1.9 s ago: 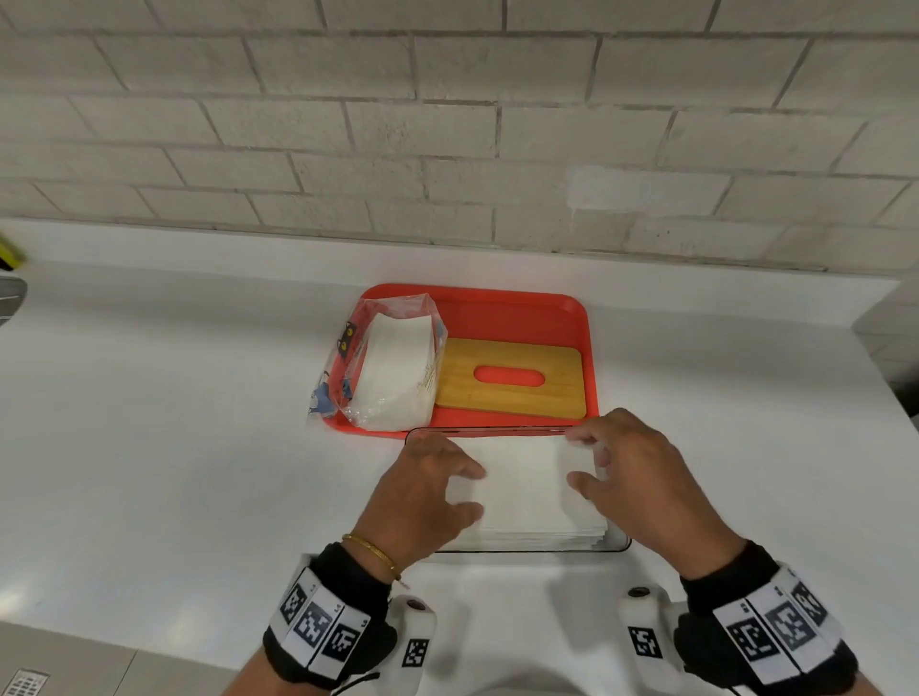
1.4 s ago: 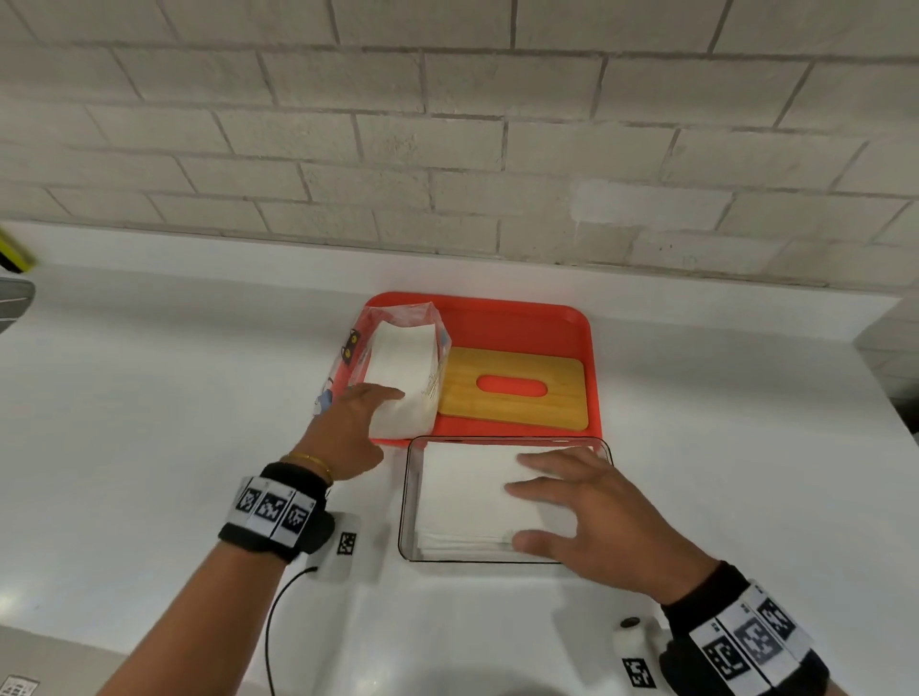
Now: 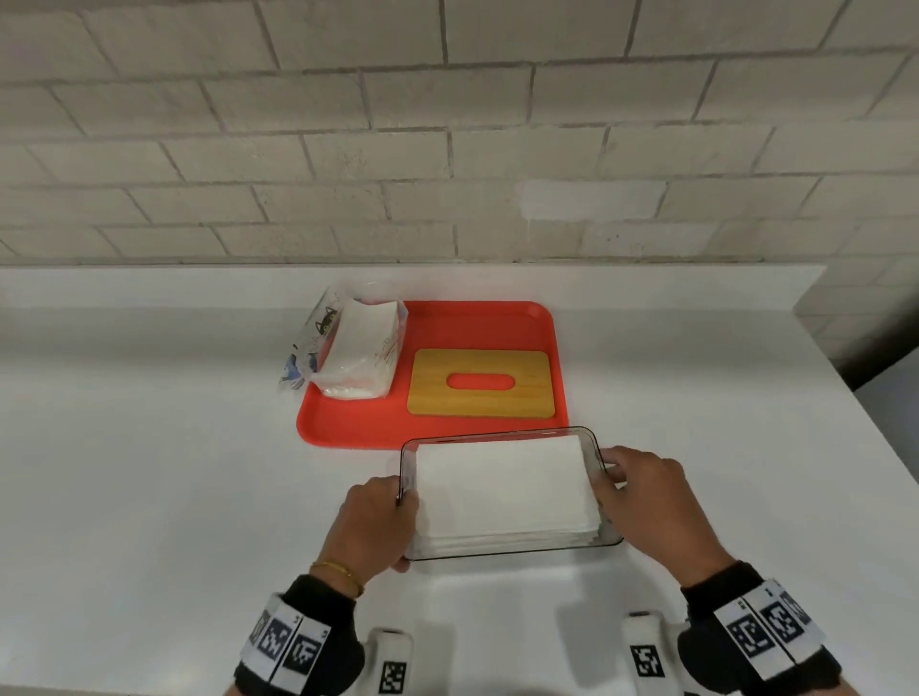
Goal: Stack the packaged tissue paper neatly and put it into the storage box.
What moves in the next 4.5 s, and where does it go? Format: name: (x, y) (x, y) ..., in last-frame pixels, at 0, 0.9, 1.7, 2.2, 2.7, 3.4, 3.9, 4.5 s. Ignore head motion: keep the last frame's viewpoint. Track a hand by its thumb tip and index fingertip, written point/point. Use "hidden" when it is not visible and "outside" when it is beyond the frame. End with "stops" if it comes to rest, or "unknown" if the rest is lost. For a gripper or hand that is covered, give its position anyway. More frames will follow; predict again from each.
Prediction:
clear plastic storage box: (507, 494) (731, 476) (721, 472) stops
stack of white tissues: (505, 491) (736, 469) (738, 468) (737, 470) (737, 469) (740, 468) (728, 469) (736, 468)
left hand: (409, 491)/(410, 515) (636, 433)/(623, 486) (711, 502)/(689, 454) (706, 493)/(692, 457) (716, 498)/(691, 460) (711, 471)/(694, 472) (692, 482)/(682, 416) (709, 450)/(698, 410)
right hand: (598, 473)/(592, 472) (820, 463)/(809, 468) (759, 515)/(722, 449) (769, 508)/(735, 460) (766, 490)/(750, 476) (763, 460)/(748, 453) (745, 485)/(721, 412) (745, 444)/(746, 439)

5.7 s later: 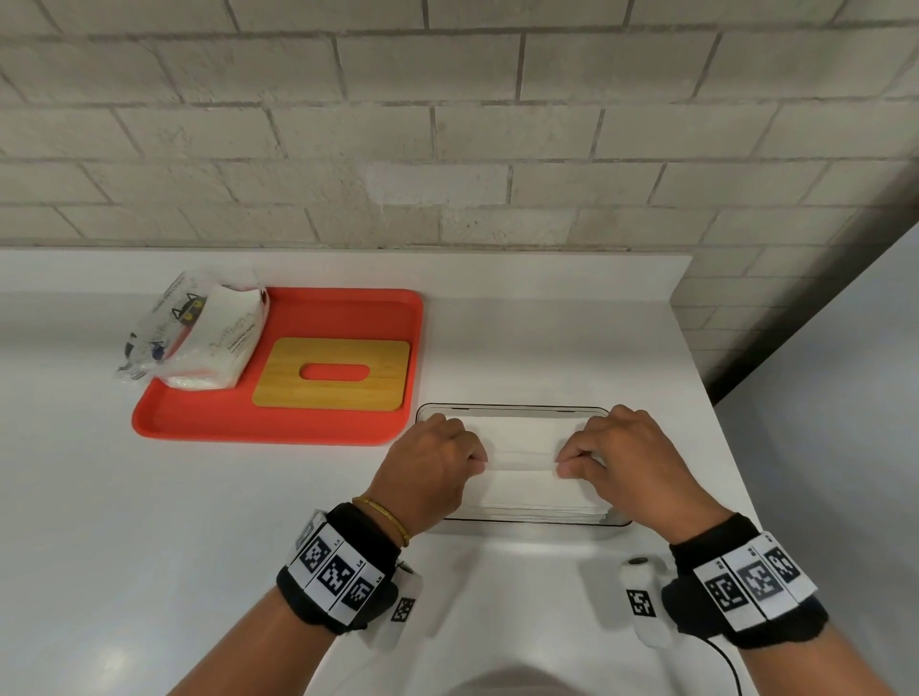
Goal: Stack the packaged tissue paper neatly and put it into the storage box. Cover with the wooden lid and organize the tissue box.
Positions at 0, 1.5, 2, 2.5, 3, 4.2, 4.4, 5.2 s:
stack of white tissues: (520, 465) (501, 461) (517, 449) stops
slotted wooden lid: (333, 373) (333, 373) (333, 371) (334, 374) (449, 360) (525, 452) stops
left hand: (469, 473)/(475, 476) (479, 442)/(461, 435) (326, 417)/(364, 368) (330, 406)/(360, 364) (443, 422)/(468, 366) (529, 528)/(567, 443) (534, 526)/(563, 442) (528, 507)/(544, 456)
right hand: (556, 467)/(556, 466) (502, 502)/(507, 475) (477, 497)/(498, 468) (474, 496)/(500, 474) (469, 515)/(499, 477) (491, 542)/(515, 526) (496, 543)/(516, 522) (587, 546)/(557, 532)

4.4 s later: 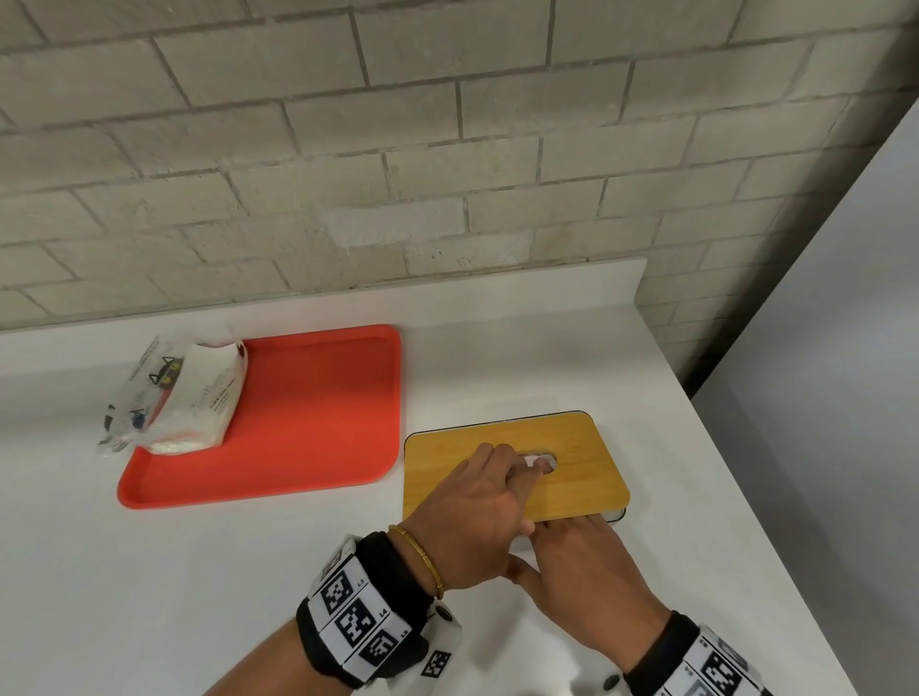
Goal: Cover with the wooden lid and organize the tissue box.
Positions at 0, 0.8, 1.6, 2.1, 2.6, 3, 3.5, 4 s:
left hand: (532, 540)/(549, 453) (525, 522)/(533, 469) (512, 527)/(493, 451) (455, 535)/(447, 418) (456, 537)/(450, 417) (453, 537)/(452, 414) (441, 531)/(431, 411) (496, 466)/(496, 462)
right hand: (498, 563)/(516, 539) (585, 551)/(555, 542) (596, 529)/(566, 402) (597, 528)/(558, 394) (596, 528)/(555, 397) (601, 525)/(555, 394) (603, 526)/(555, 391) (528, 536)/(507, 447)

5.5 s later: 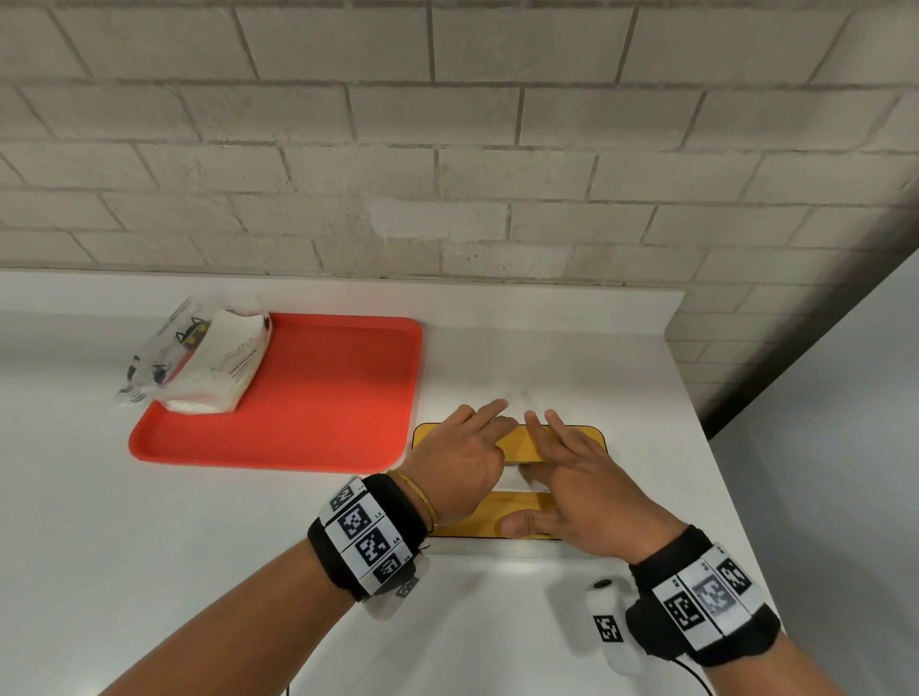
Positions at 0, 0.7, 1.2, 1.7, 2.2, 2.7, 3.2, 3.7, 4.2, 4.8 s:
left hand: (475, 481)/(472, 485) (475, 472)/(471, 472) (504, 483)/(496, 464) (492, 480)/(484, 484) (508, 450)/(495, 453) (501, 467)/(481, 462) (476, 470)/(474, 455) (458, 459)/(477, 432) (447, 452)/(465, 419) (457, 465)/(418, 398)
right hand: (503, 526)/(512, 471) (497, 532)/(516, 478) (496, 530)/(514, 474) (498, 512)/(514, 481) (529, 470)/(533, 473) (532, 480)/(540, 474) (547, 473)/(546, 471) (554, 457)/(549, 455) (560, 456)/(559, 464) (573, 494)/(608, 420)

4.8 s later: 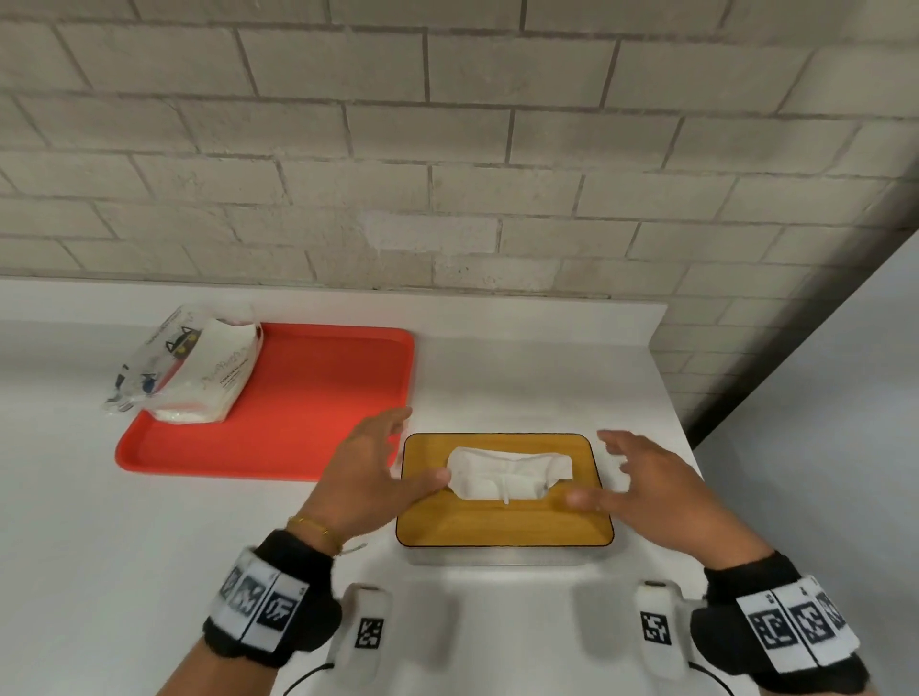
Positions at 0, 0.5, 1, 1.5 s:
clear plastic storage box: (504, 501) (516, 474) (494, 365) (484, 338)
stack of white tissues: (507, 474) (515, 441) (497, 336) (487, 314)
slotted wooden lid: (504, 488) (516, 455) (494, 347) (484, 324)
left hand: (449, 472)/(411, 407) (449, 510)/(452, 461) (442, 375)/(443, 355) (435, 352)/(437, 337)
right hand: (562, 499)/(595, 428) (579, 508)/(573, 470) (543, 385)/(540, 370) (529, 357)/(532, 347)

